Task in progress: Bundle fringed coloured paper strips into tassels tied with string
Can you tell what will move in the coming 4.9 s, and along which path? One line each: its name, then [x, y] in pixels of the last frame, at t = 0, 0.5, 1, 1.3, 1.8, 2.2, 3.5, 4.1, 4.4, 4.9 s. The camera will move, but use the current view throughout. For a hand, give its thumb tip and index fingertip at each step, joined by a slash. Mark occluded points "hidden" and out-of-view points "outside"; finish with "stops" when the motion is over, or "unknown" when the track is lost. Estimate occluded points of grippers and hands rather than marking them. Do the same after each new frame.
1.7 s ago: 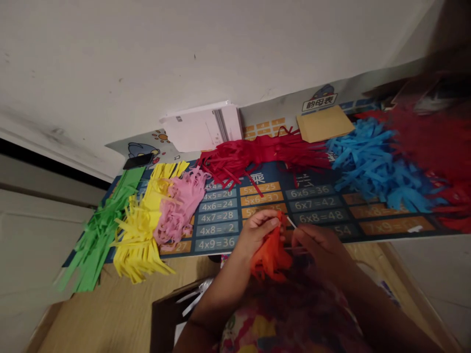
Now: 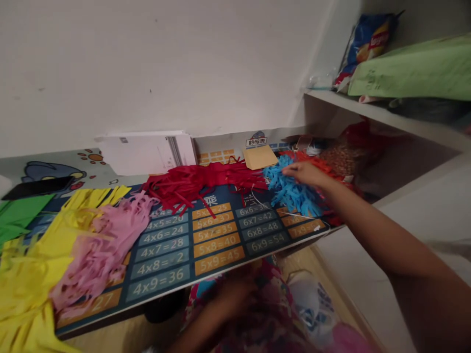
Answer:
blue fringed paper sheet: hidden hidden hidden hidden hidden [295, 181] [289, 181] [289, 169] [296, 154] [275, 144]
white string: [258, 199] [296, 219] hidden hidden hidden hidden hidden hidden hidden hidden
right hand: [280, 172]/[280, 176] [300, 171]/[296, 171] [297, 185]/[294, 184] [294, 176]/[296, 178] [299, 179]/[297, 177] [308, 172]/[304, 167] [288, 178]/[284, 180] [297, 158]/[298, 159] [310, 131]/[312, 132] [282, 123]/[284, 124]

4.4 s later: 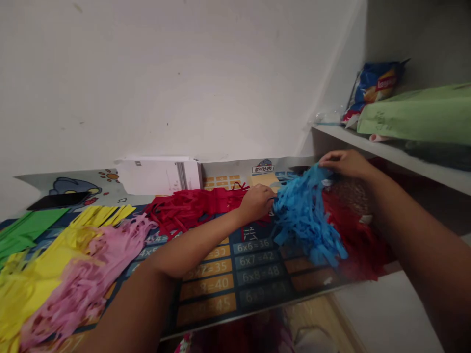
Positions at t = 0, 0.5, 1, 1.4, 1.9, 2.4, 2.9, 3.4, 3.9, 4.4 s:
blue fringed paper sheet: [303, 188] [279, 180] [225, 207] [147, 217] [128, 252] [243, 260] [225, 267] [223, 262] [225, 258] [226, 258]
left hand: [273, 199]/[276, 197] [255, 183]/[252, 172] [213, 195]/[223, 184] [115, 225]/[129, 207] [90, 287]/[104, 256] [219, 280]/[223, 267] [209, 282]/[215, 267] [213, 286]/[222, 271] [213, 255]/[211, 255] [213, 258]/[210, 260]
right hand: [319, 166]/[320, 166] [285, 160]/[288, 160] [224, 192]/[224, 188] [119, 273]/[102, 249] [109, 273]/[96, 262] unknown

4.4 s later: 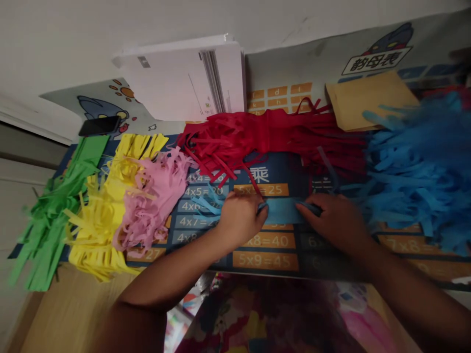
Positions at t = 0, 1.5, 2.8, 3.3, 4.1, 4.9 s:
blue fringed paper sheet: [281, 210] [278, 204] [279, 203] [277, 199] stops
left hand: [264, 207]/[260, 208] [264, 203]/[258, 212] [270, 207]/[265, 206] [260, 201]/[258, 203] [271, 209]/[272, 207] [258, 201]/[259, 203]
right hand: [298, 203]/[304, 208] [297, 200]/[301, 203] [288, 202]/[289, 199] [299, 196]/[300, 197] [288, 197]/[287, 201] [295, 194]/[294, 196]

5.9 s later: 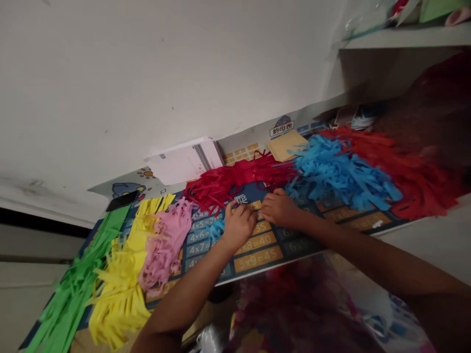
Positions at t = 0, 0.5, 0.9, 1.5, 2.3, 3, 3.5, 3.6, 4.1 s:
blue fringed paper sheet: [259, 211] [270, 251] [269, 249] [266, 242] [256, 261] [264, 252] [263, 253] [262, 252] [259, 252]
left hand: [256, 217]/[257, 217] [256, 239]/[264, 238] [261, 236]/[266, 234] [258, 229]/[261, 231] [254, 226]/[255, 235] [265, 238]/[268, 241] [270, 242]/[269, 233] [272, 245]/[269, 232] [270, 244]/[268, 239]
right hand: [260, 215]/[263, 217] [263, 241]/[266, 243] [264, 232]/[268, 234] [266, 212]/[265, 215] [293, 169]/[291, 170] [273, 232]/[278, 230] [274, 238]/[274, 234] [274, 240]/[275, 237] [275, 240]/[275, 238]

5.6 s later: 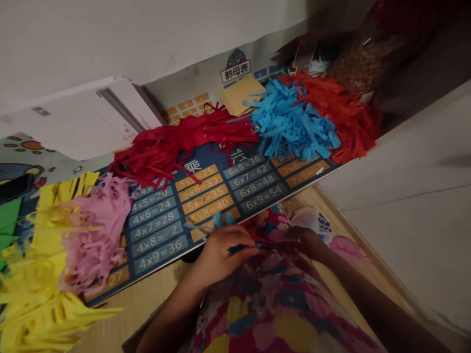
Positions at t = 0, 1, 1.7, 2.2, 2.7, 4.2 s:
blue fringed paper sheet: [234, 245] hidden [246, 261] [192, 260] [189, 251] [197, 248]
white string: hidden hidden [268, 207] [244, 197] [230, 203] [228, 203]
left hand: [261, 247]/[258, 246] [249, 219]/[251, 224] [264, 239]/[260, 236] [199, 223]/[205, 223] [196, 215]/[203, 217] [196, 216]/[194, 213]

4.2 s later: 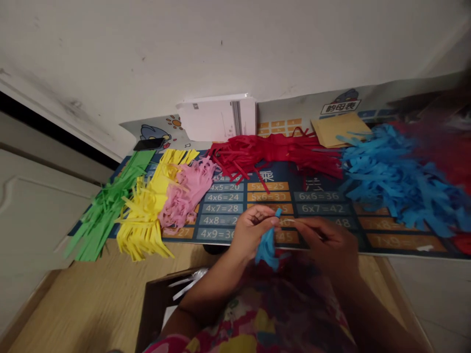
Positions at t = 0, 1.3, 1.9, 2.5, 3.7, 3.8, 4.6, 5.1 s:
blue fringed paper sheet: [267, 245] [275, 246] [277, 236] hidden hidden hidden [247, 292] [247, 292]
red fringed paper sheet: hidden hidden hidden [268, 146] [269, 136] [276, 113] [192, 139] [232, 213]
white string: [288, 221] [284, 222] [317, 219] [358, 215] stops
left hand: [280, 218]/[270, 214] [284, 219]/[273, 217] [287, 231]/[283, 226] [306, 289]/[307, 289] [300, 169]/[282, 150] [302, 169]/[280, 152] [181, 157]/[177, 123] [230, 223]/[238, 208]
right hand: [296, 224]/[291, 225] [290, 226]/[287, 231] [305, 217]/[297, 221] [302, 155]/[301, 159] [281, 123]/[282, 126] [285, 100]/[284, 104] [212, 135]/[208, 141] [244, 230]/[237, 227]

